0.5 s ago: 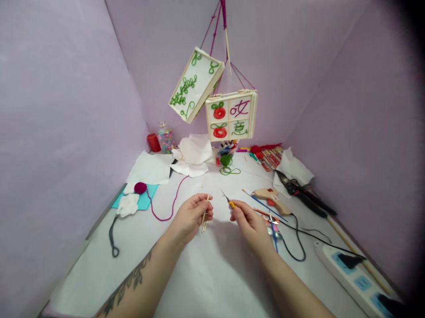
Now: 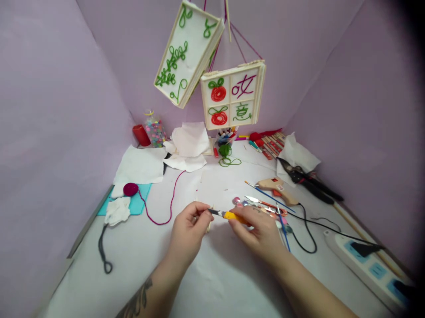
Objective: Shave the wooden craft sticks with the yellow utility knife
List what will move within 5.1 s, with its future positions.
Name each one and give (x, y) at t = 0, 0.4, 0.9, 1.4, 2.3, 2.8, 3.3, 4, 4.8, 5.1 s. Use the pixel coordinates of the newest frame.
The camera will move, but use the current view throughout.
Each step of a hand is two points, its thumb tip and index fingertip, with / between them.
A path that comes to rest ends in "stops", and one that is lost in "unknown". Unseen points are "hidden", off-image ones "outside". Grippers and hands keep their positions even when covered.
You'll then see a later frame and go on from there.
yellow utility knife: (231, 216) (231, 216) (230, 214) (246, 195) (241, 206) (227, 216) (231, 217) (246, 198) (231, 219) (232, 220)
thin wooden craft stick: (208, 216) (207, 215) (205, 212) (201, 212) (206, 212) (213, 215) (212, 217) stops
left hand: (211, 211)/(210, 212) (213, 213)/(211, 216) (210, 211)/(207, 217) (206, 209)/(202, 214) (211, 209)/(206, 211) (215, 211)/(212, 214) (215, 213)/(211, 214) (218, 218)/(209, 225) stops
right hand: (232, 219)/(229, 217) (232, 218)/(229, 216) (230, 216)/(228, 215) (242, 201)/(239, 209) (242, 212)/(243, 228) (228, 221)/(219, 213) (229, 220)/(226, 219) (245, 203)/(244, 204) (230, 221)/(228, 219) (231, 220)/(229, 220)

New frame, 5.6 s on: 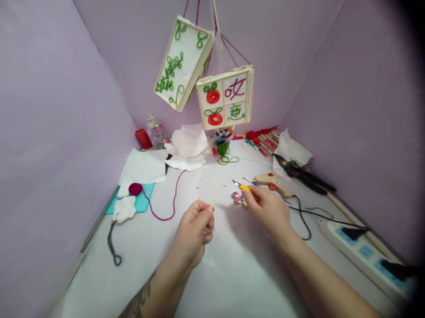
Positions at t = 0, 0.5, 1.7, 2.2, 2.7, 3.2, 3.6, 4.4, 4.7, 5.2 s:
yellow utility knife: (246, 189) (227, 209) (228, 210) (232, 208) (227, 211) (230, 211) (228, 212) (228, 210) (226, 211) (246, 190)
right hand: (237, 196)/(237, 202) (226, 210)/(226, 210) (226, 212)/(226, 211) (232, 206)/(230, 206) (226, 211)/(226, 210) (229, 212)/(227, 212) (227, 212)/(227, 212) (227, 210)/(226, 210) (226, 211)/(227, 213) (238, 196)/(239, 201)

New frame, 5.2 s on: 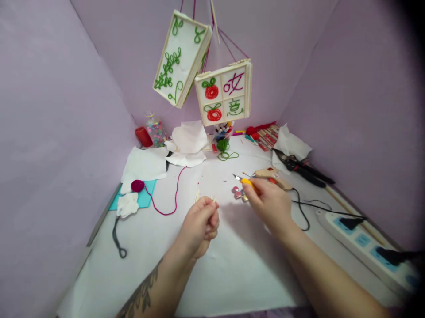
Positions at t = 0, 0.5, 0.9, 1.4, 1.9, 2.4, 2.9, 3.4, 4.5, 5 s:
yellow utility knife: (247, 183) (228, 203) (229, 202) (228, 202) (228, 203) (230, 203) (228, 203) (229, 203) (231, 205) (240, 187)
thin wooden craft stick: (216, 206) (214, 204) (215, 205) (215, 205) (215, 207) (214, 207) (214, 209) (214, 209) (213, 217) (223, 214)
left hand: (220, 202)/(213, 207) (217, 199)/(211, 207) (218, 201)/(213, 208) (217, 199)/(212, 207) (218, 201)/(212, 210) (216, 198)/(212, 208) (217, 202)/(213, 211) (218, 201)/(216, 208) (218, 202)/(217, 211) (221, 204)/(219, 214)
right hand: (239, 188)/(241, 193) (227, 203)/(228, 205) (228, 202)/(229, 203) (227, 204)/(227, 204) (227, 205)/(227, 206) (230, 203)/(228, 203) (228, 202)/(229, 203) (228, 204)/(227, 205) (229, 204)/(230, 205) (238, 192)/(239, 195)

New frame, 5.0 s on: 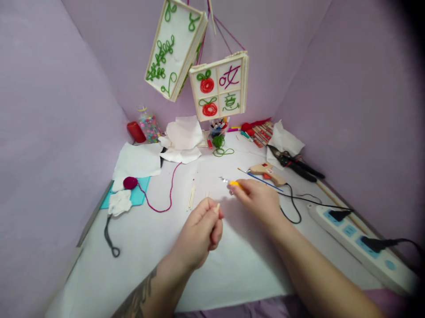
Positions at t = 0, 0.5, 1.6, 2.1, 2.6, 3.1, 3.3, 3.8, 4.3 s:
yellow utility knife: (234, 184) (226, 202) (225, 202) (225, 202) (241, 184) (226, 203) (242, 179) (226, 203) (233, 197)
thin wooden craft stick: (217, 211) (207, 215) (209, 211) (208, 218) (205, 218) (206, 220) (215, 212) (211, 209) (210, 203)
right hand: (232, 189)/(233, 192) (224, 201)/(224, 203) (223, 203)/(223, 204) (224, 202)/(223, 203) (236, 188)/(233, 190) (225, 200)/(225, 202) (236, 185)/(235, 189) (223, 204)/(224, 204) (231, 195)/(229, 197)

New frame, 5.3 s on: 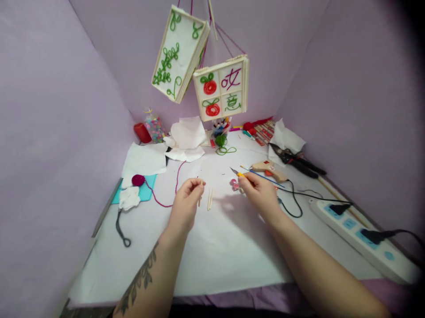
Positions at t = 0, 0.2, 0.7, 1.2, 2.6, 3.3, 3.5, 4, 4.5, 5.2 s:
yellow utility knife: (242, 177) (239, 179) (242, 176) (250, 175) (230, 189) (240, 182) (234, 189) (224, 193) stops
thin wooden craft stick: (201, 194) (202, 202) (207, 202) (211, 202) stops
thin wooden craft stick: hidden hidden hidden (197, 196) (211, 193) (226, 193) (222, 193) (213, 189) stops
left hand: (205, 187)/(205, 187) (206, 194)/(206, 189) (206, 195)/(209, 195) (193, 190)/(190, 192) (214, 185)/(213, 185) (220, 196)/(219, 191) (221, 196)/(224, 192) (214, 188)/(214, 189) (214, 189)/(217, 191) (213, 189)/(213, 202)
right hand: (239, 179)/(238, 186) (238, 180)/(236, 187) (241, 178)/(238, 180) (245, 177)/(242, 168) (229, 192)/(224, 197) (230, 190)/(230, 194) (227, 192)/(226, 190) (224, 195)/(223, 198) stops

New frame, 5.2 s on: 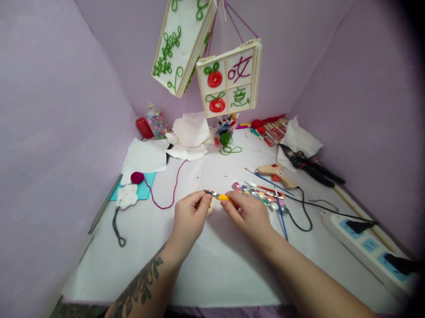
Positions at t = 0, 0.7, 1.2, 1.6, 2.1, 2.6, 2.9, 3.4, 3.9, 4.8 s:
yellow utility knife: (224, 198) (224, 199) (226, 197) (225, 198) (242, 185) (243, 191) (232, 209) (221, 238) (227, 241) (226, 185)
thin wooden craft stick: (207, 196) (207, 195) (209, 194) (208, 195) (210, 198) (195, 195) (207, 219) (209, 274) (206, 272) (209, 184)
left hand: (210, 195)/(210, 210) (211, 195)/(208, 212) (212, 195)/(212, 208) (213, 196)/(210, 212) (209, 190)/(214, 198) (196, 185)/(194, 195) (201, 198)/(200, 213) (213, 251)/(221, 290) (195, 262)/(212, 293) (211, 182)/(209, 184)
right hand: (223, 201)/(225, 203) (224, 201)/(227, 202) (225, 200)/(227, 202) (224, 201)/(226, 203) (246, 186)/(243, 191) (233, 189)/(229, 196) (222, 204)/(213, 211) outside/(192, 291) (203, 278)/(195, 228) (222, 187)/(223, 185)

